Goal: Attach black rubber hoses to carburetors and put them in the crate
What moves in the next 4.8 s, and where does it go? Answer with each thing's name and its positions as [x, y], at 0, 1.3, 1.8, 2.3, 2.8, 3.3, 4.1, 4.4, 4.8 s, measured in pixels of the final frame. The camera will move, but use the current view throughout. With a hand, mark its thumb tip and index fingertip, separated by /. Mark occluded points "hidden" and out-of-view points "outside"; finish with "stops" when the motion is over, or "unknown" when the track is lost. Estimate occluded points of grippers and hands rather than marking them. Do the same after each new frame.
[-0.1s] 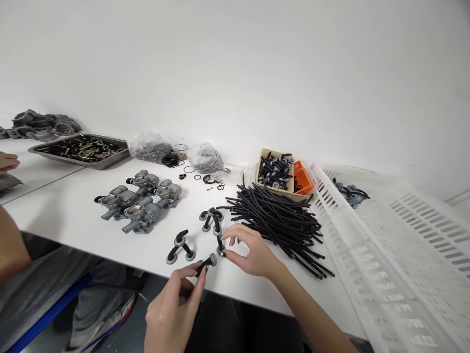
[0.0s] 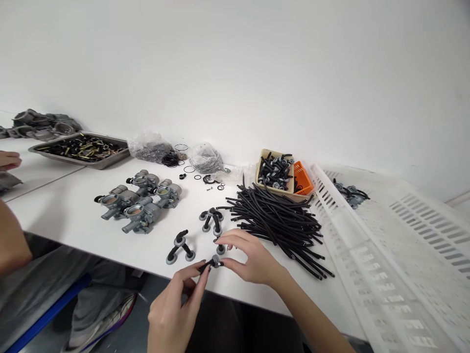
grey metal cap with black rubber elbow: [210, 263] [215, 208] stops
left hand: [204, 271]/[199, 272] [211, 250]/[214, 249] stops
right hand: [221, 259]/[215, 247] [215, 211]/[214, 207] stops

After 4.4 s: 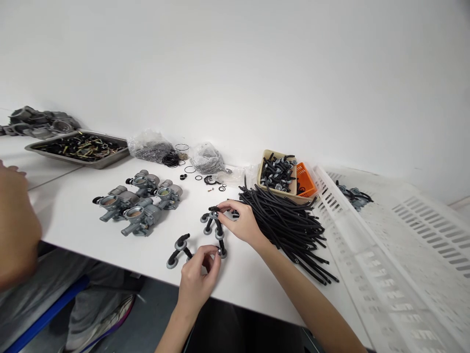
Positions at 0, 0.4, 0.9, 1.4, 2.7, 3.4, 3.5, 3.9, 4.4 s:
left hand: [216, 253]/[217, 254] [216, 254]/[218, 254] [216, 254]/[218, 254] [216, 253]/[218, 253] [216, 253]/[218, 253] [216, 253]/[217, 254] [216, 253]/[218, 253] [216, 253]/[218, 253] [214, 248]/[217, 242]
right hand: [220, 214]/[216, 210] [220, 214]/[216, 209] [220, 214]/[216, 209] [220, 212]/[213, 207] [218, 213]/[211, 205] [216, 212]/[210, 206] [217, 213]/[210, 206] [217, 212]/[210, 204] [216, 211]/[209, 202]

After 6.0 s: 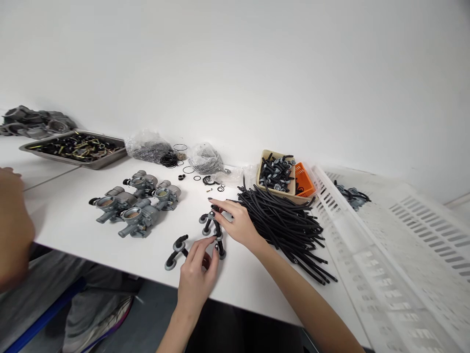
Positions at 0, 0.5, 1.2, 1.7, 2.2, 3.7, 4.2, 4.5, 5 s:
grey metal cap with black rubber elbow: [214, 210] [215, 211] [213, 210] [214, 209] [213, 219] [201, 239] stops
grey metal carburetor: [139, 222] [139, 222] [139, 222] [139, 222] [139, 222] [139, 222] [189, 238] [224, 250] [292, 273]
right hand: [215, 212]/[207, 201] [218, 213]/[208, 201] [217, 213]/[208, 203] [218, 213]/[208, 204] [219, 213]/[209, 213] [289, 272]/[304, 295] [288, 274]/[303, 295] [287, 274]/[301, 295] [311, 188]/[307, 183]

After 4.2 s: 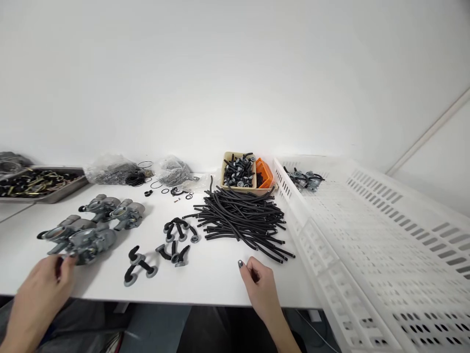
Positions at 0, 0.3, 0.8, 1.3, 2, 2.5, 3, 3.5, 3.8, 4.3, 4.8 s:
grey metal carburetor: [144, 252] [177, 255] [238, 261] [238, 260] [251, 267] [261, 265] stops
grey metal cap with black rubber elbow: hidden hidden hidden [252, 163] [278, 250] [285, 254] [283, 253] stops
right hand: [242, 263]/[255, 279] [241, 264]/[254, 280] [257, 181]/[254, 177] [252, 163]/[250, 161] [273, 249]/[278, 240] [282, 254]/[281, 244] [280, 252]/[278, 245] [279, 254]/[280, 250] stops

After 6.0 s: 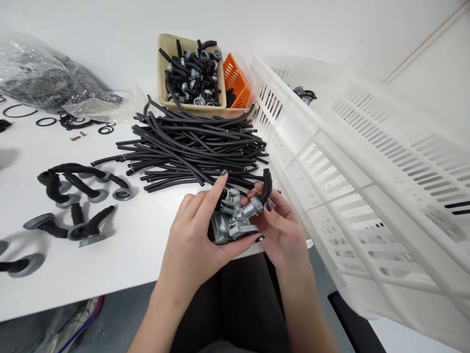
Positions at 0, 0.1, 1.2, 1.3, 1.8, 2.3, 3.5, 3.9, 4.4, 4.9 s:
right hand: [263, 203]/[259, 186] [261, 202]/[260, 186] [262, 203]/[259, 195] [260, 203]/[258, 196] [256, 203]/[259, 195] [266, 201]/[251, 197] [259, 202]/[249, 196] [258, 204]/[253, 195] [249, 205]/[245, 193] [258, 208]/[259, 202]

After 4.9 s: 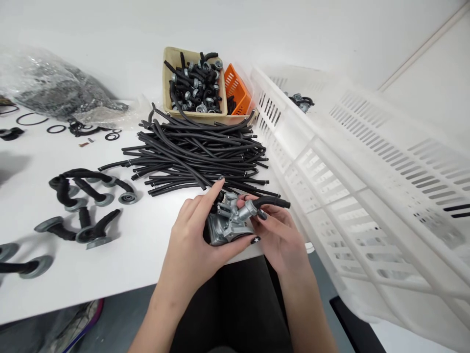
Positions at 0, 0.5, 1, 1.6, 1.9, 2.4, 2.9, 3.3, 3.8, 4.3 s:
right hand: [257, 212]/[258, 206] [250, 214]/[247, 199] [258, 211]/[255, 210] [248, 212]/[247, 201] [250, 213]/[246, 202] [253, 213]/[250, 204] [247, 212]/[246, 204] [253, 214]/[256, 206] [247, 216]/[247, 204] [261, 203]/[251, 193]

